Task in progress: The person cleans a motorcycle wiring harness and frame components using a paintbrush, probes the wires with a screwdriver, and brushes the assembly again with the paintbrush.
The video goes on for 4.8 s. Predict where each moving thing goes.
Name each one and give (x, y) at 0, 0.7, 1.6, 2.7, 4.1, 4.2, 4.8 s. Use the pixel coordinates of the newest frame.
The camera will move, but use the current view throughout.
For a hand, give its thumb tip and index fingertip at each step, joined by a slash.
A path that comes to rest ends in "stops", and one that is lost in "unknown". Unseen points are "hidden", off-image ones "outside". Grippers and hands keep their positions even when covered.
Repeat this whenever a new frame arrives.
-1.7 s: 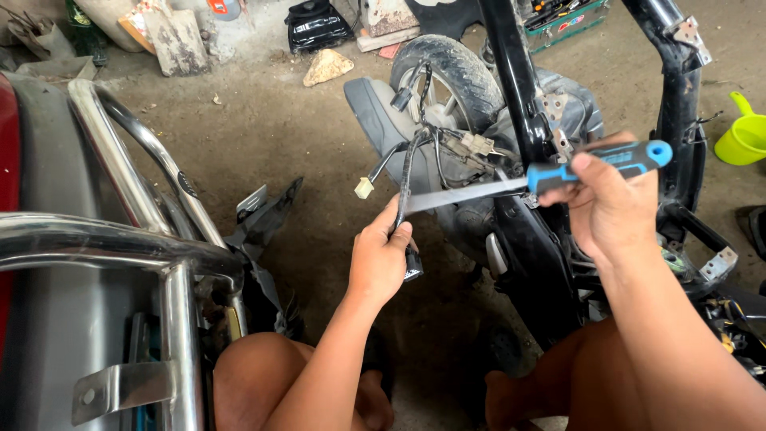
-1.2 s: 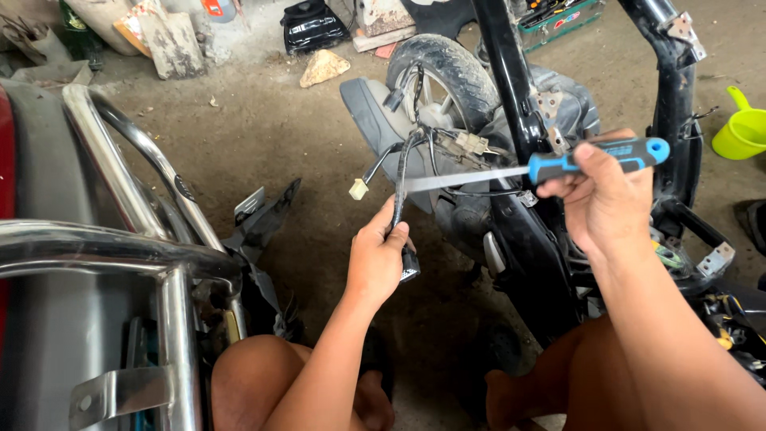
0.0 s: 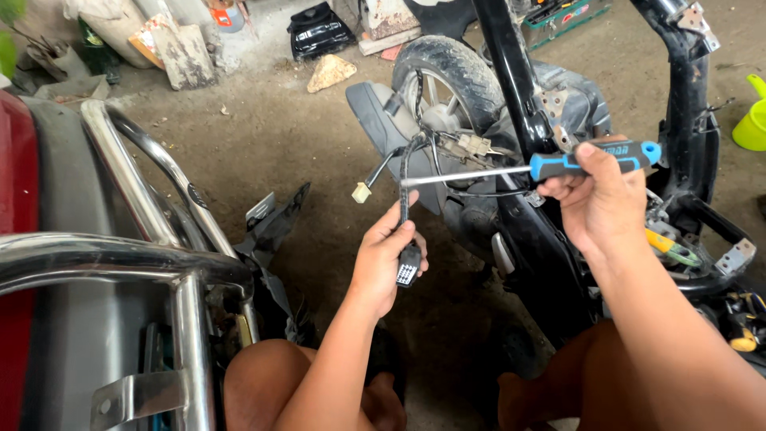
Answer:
left hand: (411, 222)/(417, 195) (411, 225)/(417, 196) (412, 224)/(418, 196) (406, 216)/(423, 197) (402, 219)/(429, 200) (401, 218)/(428, 198) (409, 219)/(430, 205)
right hand: (586, 149)/(592, 150) (583, 148)/(594, 150) (583, 142)/(571, 147) (585, 142)/(578, 151) (574, 148)/(566, 155) (576, 147)/(567, 156) (582, 147)/(575, 155)

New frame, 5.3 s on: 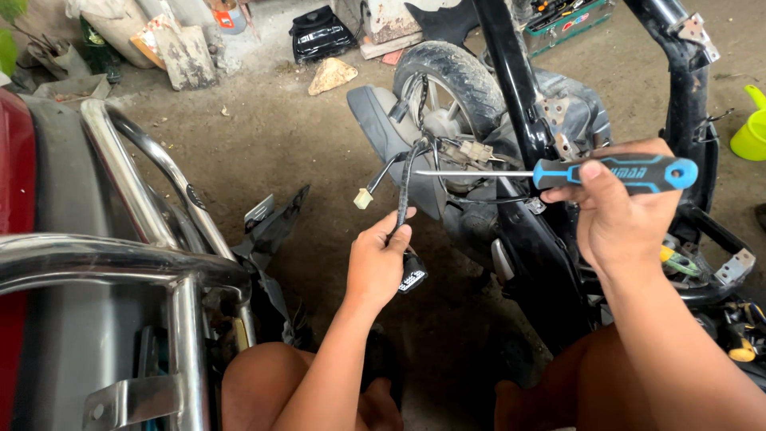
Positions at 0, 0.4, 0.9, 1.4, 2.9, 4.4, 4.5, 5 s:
blue and black screwdriver: (555, 174) (533, 196) (539, 184) (542, 152) (544, 159) (547, 158) (546, 158) (534, 182)
right hand: (590, 165)/(607, 165) (565, 185)/(581, 182) (570, 167)/(596, 166) (568, 147)/(601, 140) (586, 143)/(596, 146) (586, 149)/(604, 149) (586, 148)/(599, 149) (578, 159)/(587, 157)

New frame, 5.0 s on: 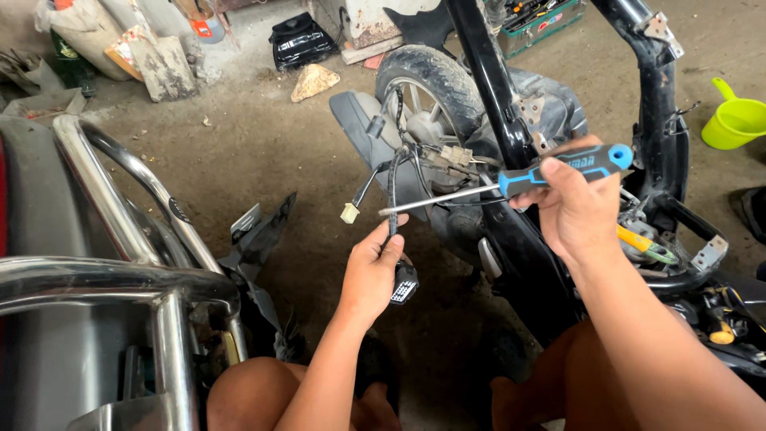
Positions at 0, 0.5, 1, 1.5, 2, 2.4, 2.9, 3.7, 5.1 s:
blue and black screwdriver: (511, 183) (526, 187) (532, 175) (526, 165) (524, 167) (524, 183) (539, 186) (502, 208) (737, 104)
left hand: (401, 238)/(406, 216) (397, 229)/(418, 220) (377, 228)/(408, 226) (377, 228)/(407, 223) (373, 225)/(403, 221) (375, 226)/(403, 223) (402, 234)/(409, 230) (391, 236)/(390, 227) (393, 230)/(405, 226)
right hand: (551, 159)/(560, 156) (557, 159)/(563, 158) (561, 154)/(556, 163) (556, 152)/(547, 160) (556, 154)/(548, 163) (553, 158)/(546, 168) (576, 156)/(583, 162) (511, 209)/(536, 190) outside/(748, 114)

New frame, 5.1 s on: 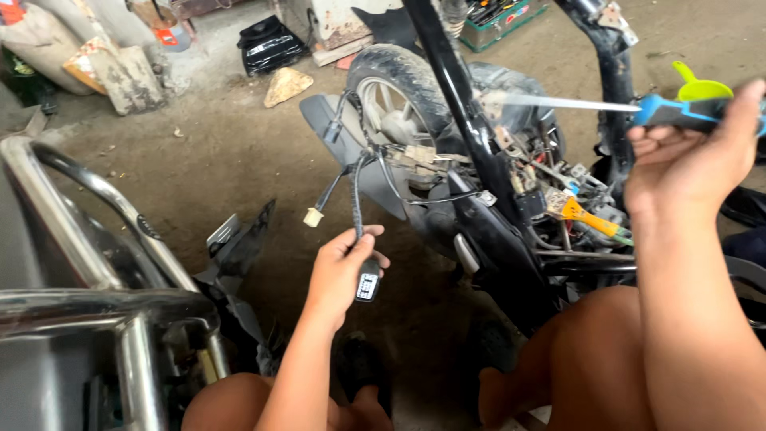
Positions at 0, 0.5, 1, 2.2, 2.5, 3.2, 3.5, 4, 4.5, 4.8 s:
blue and black screwdriver: (646, 110) (603, 154) (584, 172) (578, 183) stops
yellow-handled paintbrush: (576, 212) (576, 212) (576, 212) (576, 212) (578, 219) (417, 230) (361, 214) (337, 221) (314, 229) (329, 220)
black wiring harness with connectors: (358, 215) (352, 197) (346, 197) (345, 203) (351, 204) (361, 220) (359, 243) (358, 244) (357, 240) (359, 233)
left hand: (370, 236)/(383, 231) (355, 211)/(379, 208) (341, 211)/(365, 207) (326, 216)/(354, 215) (354, 223)/(384, 243) (375, 247)/(389, 234) (371, 254)/(383, 244) stops
right hand: (754, 102)/(702, 105) (651, 155)/(631, 160) (598, 177)/(611, 178) (608, 177)/(644, 177) (578, 237)/(588, 227) (506, 164)/(513, 153) (425, 197)/(433, 181) (413, 192)/(419, 180) (422, 194)/(430, 179) (426, 191)/(431, 177)

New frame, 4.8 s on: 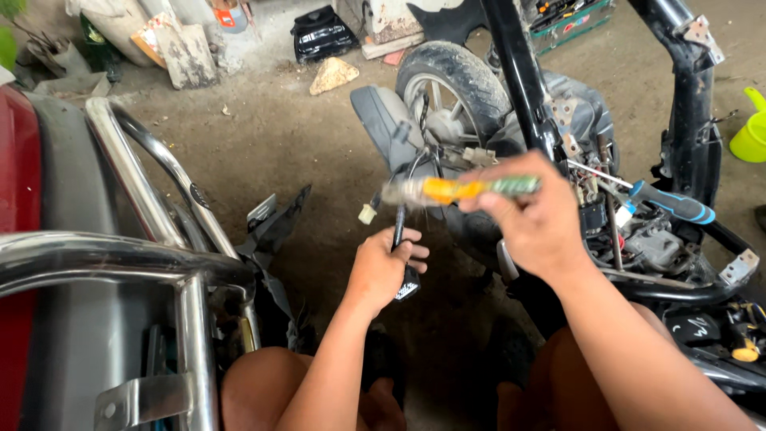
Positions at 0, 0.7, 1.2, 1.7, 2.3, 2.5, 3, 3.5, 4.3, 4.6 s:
yellow-handled paintbrush: (443, 190) (456, 186) (469, 177) (473, 162) (458, 173) (400, 214) (418, 203) (406, 216) (454, 186) (557, 155)
black wiring harness with connectors: (400, 221) (402, 208) (396, 191) (368, 179) (361, 186) (369, 184) (352, 188) (356, 184) (362, 178) (386, 175)
left hand: (408, 242)/(418, 236) (399, 235)/(391, 202) (406, 229)/(382, 189) (343, 171)/(355, 175) (328, 177)/(348, 185) (322, 174)/(345, 190) (318, 183)/(344, 186) (318, 177)/(343, 183) (362, 188)/(352, 174) (382, 196)/(387, 174)
right hand: (488, 184)/(494, 169) (477, 185)/(484, 181) (498, 177)/(512, 169) (505, 170)/(503, 166) (461, 195)/(461, 193) (428, 240)/(428, 231) (435, 232)/(433, 223) (428, 248)/(424, 236) (457, 211)/(459, 202) (604, 144)/(609, 140)

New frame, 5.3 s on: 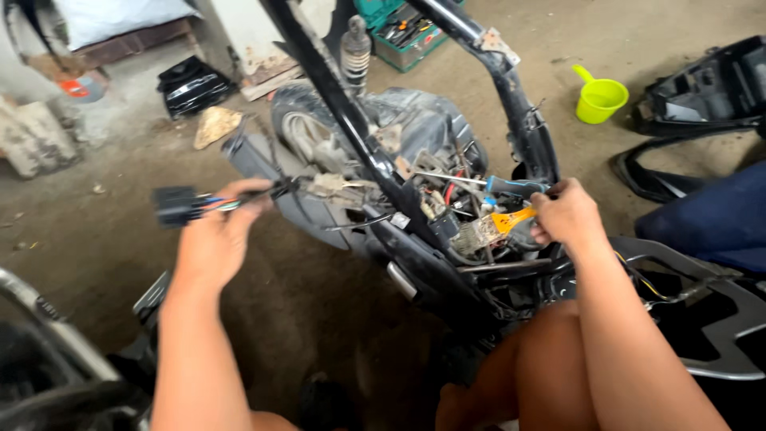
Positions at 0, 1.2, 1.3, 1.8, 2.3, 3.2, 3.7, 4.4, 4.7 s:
blue and black screwdriver: (491, 184) (490, 181) (490, 182) (475, 132) (337, 284) (321, 312) (322, 303) (327, 294) (328, 296)
black wiring harness with connectors: (254, 195) (244, 213) (244, 213) (241, 218) (240, 221) (240, 225) (242, 225) (240, 221) (238, 216)
left hand: (263, 203)/(269, 189) (182, 192)/(255, 212) (179, 193)/(255, 215) (181, 197)/(247, 215) (168, 200)/(254, 218) (172, 209)/(256, 218) (172, 212)/(256, 217) (176, 203)/(258, 213) (199, 191)/(265, 210)
right hand: (539, 190)/(552, 188) (535, 194)/(541, 170) (534, 194)/(537, 174) (537, 165)/(562, 153) (364, 309)/(367, 299) (349, 318)/(338, 301) (349, 310)/(340, 296) (353, 300)/(345, 290) (354, 304)/(347, 293)

